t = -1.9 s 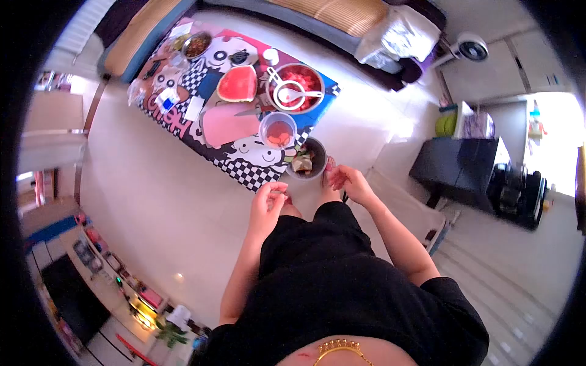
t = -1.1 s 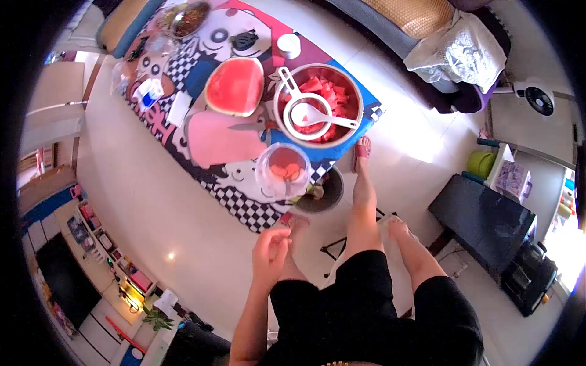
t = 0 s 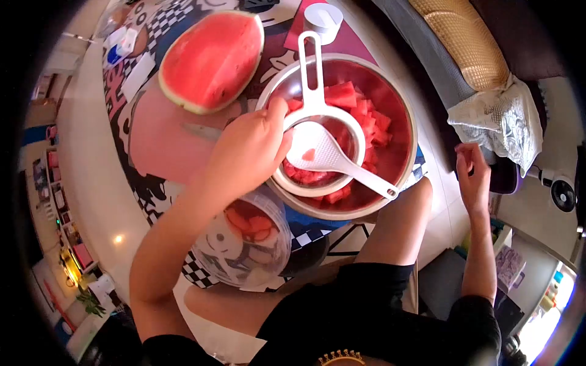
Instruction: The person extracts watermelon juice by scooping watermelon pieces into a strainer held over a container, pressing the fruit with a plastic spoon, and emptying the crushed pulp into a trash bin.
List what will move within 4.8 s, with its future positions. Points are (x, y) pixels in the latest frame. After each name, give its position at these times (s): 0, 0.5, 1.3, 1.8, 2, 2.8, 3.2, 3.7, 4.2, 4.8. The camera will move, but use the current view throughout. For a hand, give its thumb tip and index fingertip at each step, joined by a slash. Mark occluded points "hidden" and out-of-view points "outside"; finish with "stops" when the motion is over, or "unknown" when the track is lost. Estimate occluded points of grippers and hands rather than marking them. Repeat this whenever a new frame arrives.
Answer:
white mesh strainer: (317, 151) (266, 214) (187, 232) (202, 255) (207, 254) (202, 255) (205, 254) (206, 259) (195, 254) (200, 242)
white plastic rice spoon: (330, 157) (277, 183) (230, 171) (226, 226) (222, 227) (223, 233) (226, 221) (230, 220) (215, 189) (213, 180)
left hand: (288, 131)/(279, 114) (208, 221)/(194, 188) (187, 265)/(181, 238) (200, 287)/(190, 257) (202, 287)/(196, 254) (201, 287)/(186, 251) (203, 287)/(185, 247) (206, 289)/(189, 252) (193, 270)/(173, 255) (195, 252)/(180, 246)
right hand: (459, 152)/(460, 145) (350, 276)/(328, 276) (250, 241)/(230, 224) (263, 289)/(224, 283) (266, 303)/(229, 291) (272, 308)/(231, 296) (251, 306)/(235, 286) (187, 303)/(198, 267) (216, 265)/(207, 223) (224, 244)/(230, 211)

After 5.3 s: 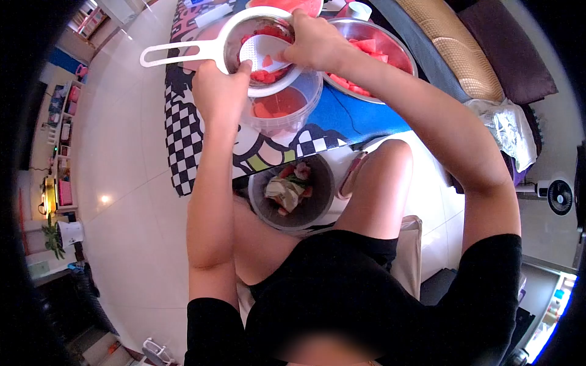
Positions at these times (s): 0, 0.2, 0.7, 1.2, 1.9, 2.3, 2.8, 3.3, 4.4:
white mesh strainer: (260, 52) (260, 48) (261, 37) (259, 37) (257, 37) (262, 36) (267, 53) (271, 53) (285, 65)
white plastic rice spoon: (273, 53) (273, 50) (273, 40) (275, 53) (268, 52) (274, 52) (285, 60) (288, 49) (290, 70)
left hand: (249, 63)/(231, 65) (247, 60)/(230, 58) (262, 55)/(252, 55) (258, 59)/(267, 54) (257, 56)/(256, 56) (260, 52)/(256, 55) (248, 48)/(246, 47) (255, 55)/(237, 47) (265, 60)/(263, 52)
right hand: (281, 48)/(303, 31) (277, 51)/(293, 35) (277, 44)/(285, 47) (271, 54)/(281, 61) (271, 52)/(277, 33) (274, 57)/(283, 43) (286, 69)/(287, 43) (285, 60)/(298, 52) (291, 61)/(296, 51)

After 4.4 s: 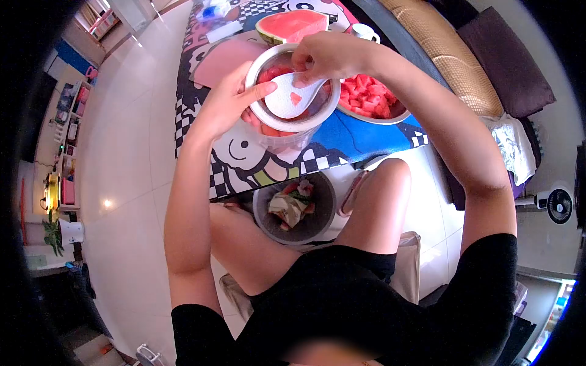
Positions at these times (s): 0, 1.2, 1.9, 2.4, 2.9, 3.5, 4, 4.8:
white mesh strainer: (292, 88) (281, 86) (281, 86) (277, 97) (273, 82) (273, 82) (276, 88) (275, 83)
white plastic rice spoon: (297, 92) (286, 87) (287, 88) (283, 102) (287, 80) (294, 63) (287, 85) (277, 76)
left hand: (275, 83)/(272, 74) (267, 90)/(257, 79) (267, 88)/(257, 78) (251, 92)/(241, 83) (243, 67)/(245, 60) (256, 78)/(253, 70) (262, 77)/(267, 71) (259, 101)/(268, 78)
right hand: (298, 84)/(303, 74) (279, 77)/(297, 73) (280, 78)/(297, 72) (282, 97)/(302, 98) (294, 78)/(314, 85) (304, 56)/(317, 54) (282, 73)/(303, 75) (290, 70)/(291, 66)

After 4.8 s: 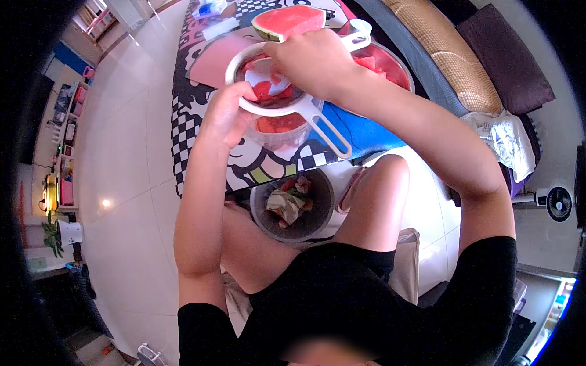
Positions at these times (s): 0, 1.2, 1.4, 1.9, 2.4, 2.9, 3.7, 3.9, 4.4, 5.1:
white mesh strainer: (270, 79) (273, 91) (272, 90) (267, 88) (266, 85) (268, 82) (269, 79) (269, 79) (273, 83) (275, 85)
white plastic rice spoon: (273, 71) (275, 81) (272, 83) (271, 84) (268, 82) (271, 80) (278, 68) (277, 71) (277, 80) (277, 81)
left hand: (254, 98)/(264, 74) (242, 77)/(259, 76) (243, 90)/(254, 76) (247, 98)/(252, 71) (248, 96)/(253, 71) (251, 93)/(261, 75) (255, 94)/(265, 74) (256, 99)/(262, 73) (261, 104)/(253, 65) (263, 106)/(254, 67)
right hand: (285, 66)/(287, 61) (290, 84)/(264, 52) (289, 88)/(262, 57) (290, 83)/(274, 67) (283, 82)/(280, 76) (282, 83)/(279, 72) (293, 73)/(297, 68) (294, 77)/(297, 72) (293, 89)/(298, 83) (295, 88)/(301, 85)

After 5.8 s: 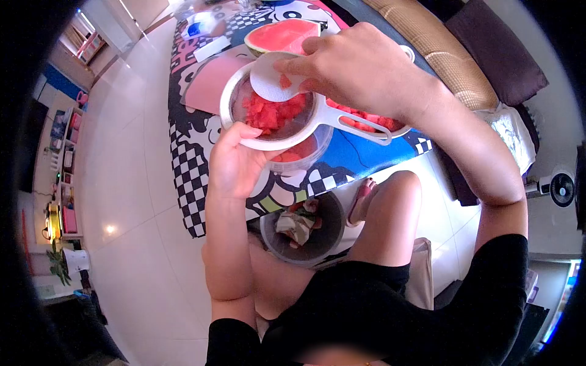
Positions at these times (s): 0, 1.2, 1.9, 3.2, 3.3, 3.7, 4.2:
white plastic rice spoon: (284, 75) (282, 102) (280, 97) (280, 116) (280, 116) (286, 114) (293, 112)
left hand: (254, 127)/(269, 102) (257, 133)/(251, 96) (253, 127)/(252, 93) (254, 128)/(258, 103) (257, 132)/(257, 100) (248, 119)/(263, 104) (244, 89)/(247, 80)
right hand: (316, 76)/(316, 62) (302, 102)/(303, 100) (302, 97)/(302, 97) (300, 121)/(290, 114) (297, 120)/(290, 115) (300, 117)/(288, 111) (310, 119)/(295, 106)

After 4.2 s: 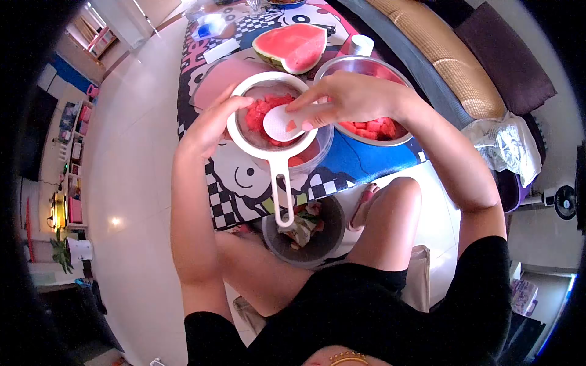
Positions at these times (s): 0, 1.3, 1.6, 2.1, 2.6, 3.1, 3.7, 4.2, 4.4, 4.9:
white mesh strainer: (273, 115) (278, 104) (281, 110) (278, 110) (285, 110) (272, 102) (276, 102) (270, 104) stops
white plastic rice spoon: (292, 120) (286, 107) (298, 118) (292, 123) (295, 120) (289, 110) (287, 100) (271, 106) (274, 95) (284, 115)
left hand: (248, 95)/(252, 86) (252, 112)/(255, 96) (249, 116)/(247, 93) (246, 126)/(249, 96) (257, 133)/(257, 96) (252, 124)/(247, 98) (260, 122)/(273, 114) (264, 131)/(270, 120) (267, 133)/(281, 122) (273, 136)/(287, 119)
right hand: (307, 128)/(296, 114) (294, 122)/(292, 96) (311, 128)/(297, 106) (307, 133)/(293, 123) (316, 125)/(308, 120) (314, 126)/(297, 114) (305, 117)/(292, 96) (291, 116)/(272, 107) (291, 103)/(279, 95) (298, 123)/(289, 113)

